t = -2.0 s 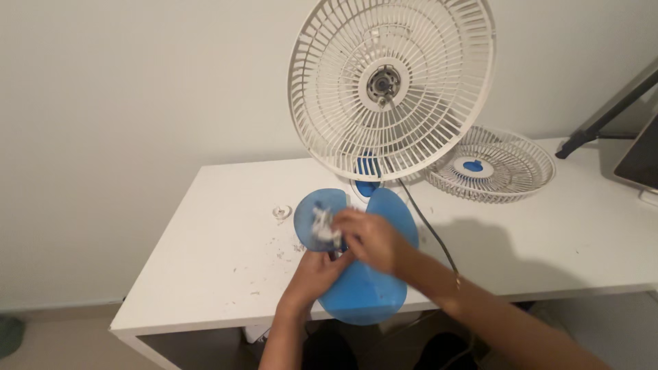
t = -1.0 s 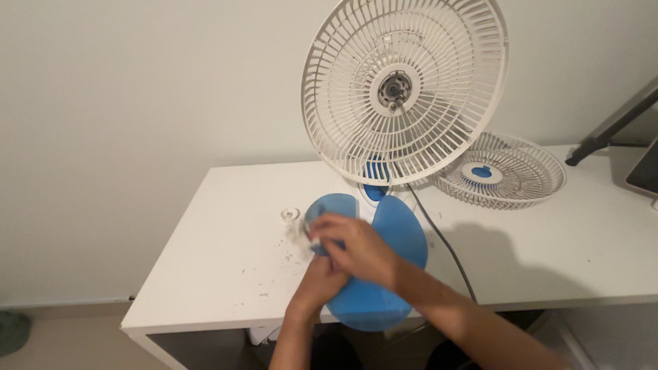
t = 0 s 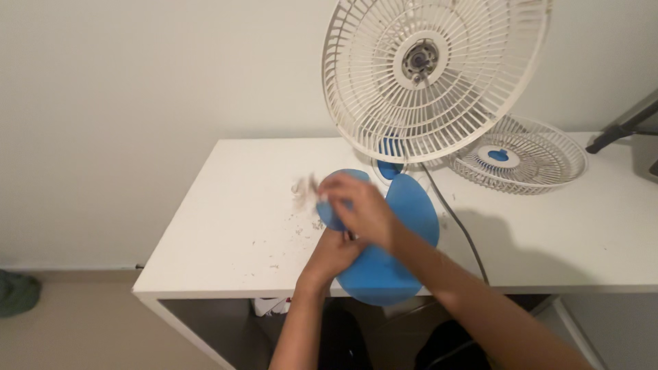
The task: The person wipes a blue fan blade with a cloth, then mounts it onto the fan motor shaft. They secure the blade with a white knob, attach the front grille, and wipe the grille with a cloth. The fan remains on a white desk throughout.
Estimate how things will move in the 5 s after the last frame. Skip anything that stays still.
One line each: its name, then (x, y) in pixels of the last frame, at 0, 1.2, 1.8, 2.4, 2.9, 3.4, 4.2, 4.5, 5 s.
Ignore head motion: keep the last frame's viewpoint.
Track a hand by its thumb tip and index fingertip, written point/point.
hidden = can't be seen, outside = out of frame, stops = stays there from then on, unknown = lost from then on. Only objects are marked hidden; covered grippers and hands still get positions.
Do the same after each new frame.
blue three-bladed fan blade: (370, 234) (375, 229) (372, 230) (368, 225) (337, 208) (304, 210) (311, 217) stops
dirty white cloth: (305, 192) (304, 197) (314, 186) (322, 207) (339, 180) (391, 170) (318, 228) (338, 239) (343, 207)
left hand: (371, 235)/(359, 202) (375, 235)/(368, 209) (371, 233)/(361, 196) (365, 224)/(361, 204) (352, 214)/(351, 198) (296, 211)/(302, 170) (314, 242)/(294, 212) stops
right hand: (338, 202)/(325, 201) (331, 194)/(314, 188) (346, 199)/(336, 195) (352, 223)/(336, 216) (365, 197)/(359, 191) (407, 171)/(400, 169) (332, 237)/(327, 234) (358, 241)/(358, 245) (355, 219)/(349, 213)

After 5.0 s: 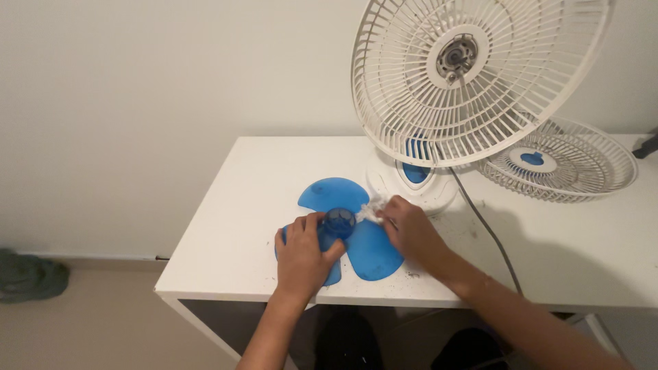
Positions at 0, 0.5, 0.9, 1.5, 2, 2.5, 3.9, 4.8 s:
blue three-bladed fan blade: (339, 223) (337, 216) (320, 195) (288, 191) (312, 193) (261, 166) (552, 89) (639, 93)
dirty white cloth: (372, 211) (396, 242) (406, 209) (410, 212) (367, 228) (423, 215) (473, 213) (473, 213)
white desk fan with rear grille: (455, 66) (455, 66) (455, 66) (455, 66) (455, 66) (455, 66) (455, 66) (469, 83)
left hand: (341, 244)/(322, 217) (340, 236)/(321, 213) (331, 216)/(303, 196) (307, 203)/(274, 195) (332, 212)/(297, 200) (276, 191)/(280, 173) (513, 112)/(522, 99) (459, 163)/(460, 128)
right hand: (384, 223)/(378, 216) (418, 249)/(408, 242) (402, 230)/(397, 226) (404, 208)/(397, 207) (366, 216)/(363, 219) (426, 227)/(429, 204) (530, 123)/(579, 57) outside/(639, 53)

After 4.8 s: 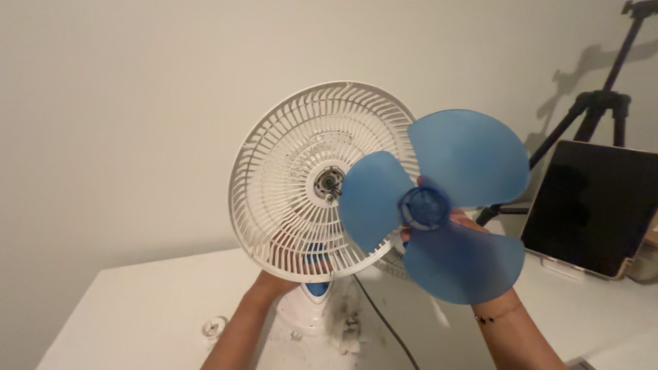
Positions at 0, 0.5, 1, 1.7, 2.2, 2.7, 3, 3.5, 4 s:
blue three-bladed fan blade: (425, 208) (423, 199) (406, 192) (417, 199) (426, 204) (410, 193) (400, 189) (419, 188) (415, 195)
left hand: (332, 263)/(328, 230) (334, 198)/(325, 185) (317, 222)/(294, 206) (416, 223)/(400, 206) (350, 187)/(358, 179) (352, 190)/(358, 180) (358, 199)/(364, 187) (238, 228)/(288, 226) (293, 154)/(299, 138)
right hand: (451, 216)/(419, 180) (441, 211)/(434, 182) (413, 205)/(414, 188) (425, 214)/(433, 195) (432, 214)/(431, 206) (412, 206)/(415, 193) (406, 205)/(408, 193) (434, 200)/(418, 187) (429, 211)/(430, 184)

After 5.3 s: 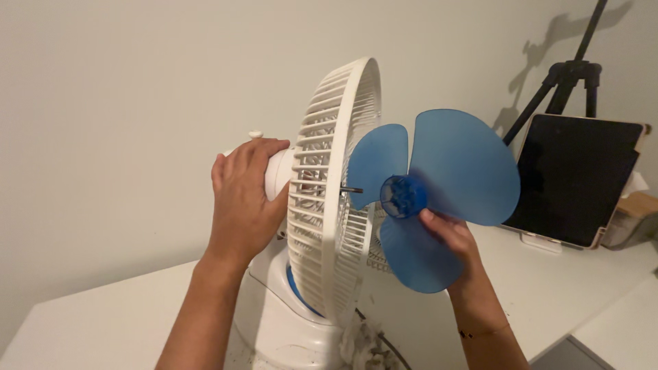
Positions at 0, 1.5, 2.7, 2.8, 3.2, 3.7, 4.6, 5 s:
blue three-bladed fan blade: (404, 196) (382, 190) (369, 188) (372, 186) (358, 185) (360, 185) (358, 187) (362, 182)
white desk fan with rear grille: (318, 199) (331, 196) (329, 195) (330, 194) (327, 192) (329, 192) (329, 194) (338, 190)
left hand: (301, 179)/(283, 144) (309, 179)/(285, 143) (314, 178)/(286, 142) (315, 178)/(284, 142) (317, 177)/(287, 141) (316, 177)/(289, 142) (318, 179)/(288, 145) (324, 176)/(288, 143)
right hand: (423, 213)/(411, 182) (390, 205)/(387, 181) (369, 201)/(368, 178) (369, 199)/(367, 181) (362, 202)/(366, 174) (365, 196)/(368, 172) (356, 206)/(364, 164) (358, 206)/(362, 164)

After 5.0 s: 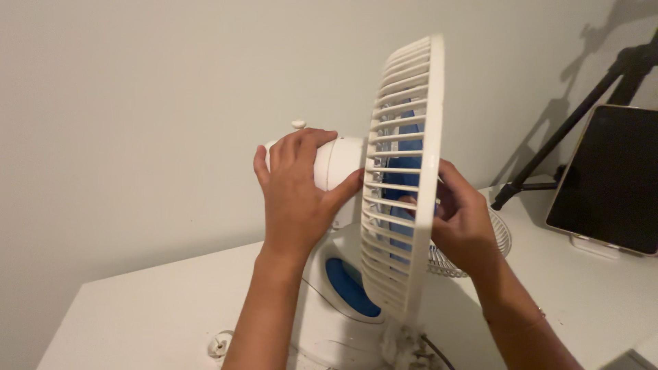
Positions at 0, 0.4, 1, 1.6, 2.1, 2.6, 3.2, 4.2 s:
blue three-bladed fan blade: (406, 180) (411, 171) (431, 158) (424, 162) (396, 177) (382, 186) (382, 186) (304, 194)
white desk fan with rear grille: (380, 187) (375, 181) (369, 164) (365, 162) (403, 171) (367, 195) (329, 200) (299, 202)
left hand: (368, 173)/(332, 139) (371, 169)/(328, 136) (386, 172)/(325, 141) (371, 198)/(322, 145) (358, 191)/(306, 130) (333, 236)/(266, 224) (305, 226)/(279, 207) (282, 225)/(267, 208)
right hand: (402, 205)/(407, 161) (411, 199)/(410, 173) (421, 208)/(421, 184) (420, 188)/(420, 167) (408, 200)/(399, 188) (433, 202)/(421, 185) (383, 233)/(390, 188) (337, 188)/(301, 149)

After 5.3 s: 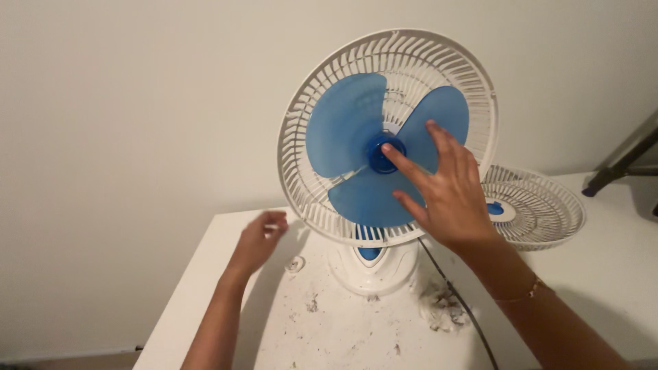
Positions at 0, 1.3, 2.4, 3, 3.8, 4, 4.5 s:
blue three-bladed fan blade: (386, 154) (381, 153) (381, 153) (394, 157) (428, 159) (482, 168) (498, 180)
white desk fan with rear grille: (383, 160) (383, 160) (383, 160) (388, 162) (378, 151) (391, 151) (402, 151)
small round white knob: (296, 264) (354, 283) (395, 302) (396, 300) (398, 297) (398, 297) hidden
left hand: (284, 227)/(282, 216) (359, 285)/(346, 290) (309, 275)/(312, 292) (364, 169)/(342, 129) (372, 160)/(350, 121) (375, 156)/(353, 116) (374, 164)/(354, 121)
right hand: (393, 194)/(384, 150) (355, 307)/(354, 271) (392, 317)/(392, 289) (378, 177)/(397, 120) (418, 185)/(430, 130) (484, 189)/(490, 131) (528, 184)/(505, 139)

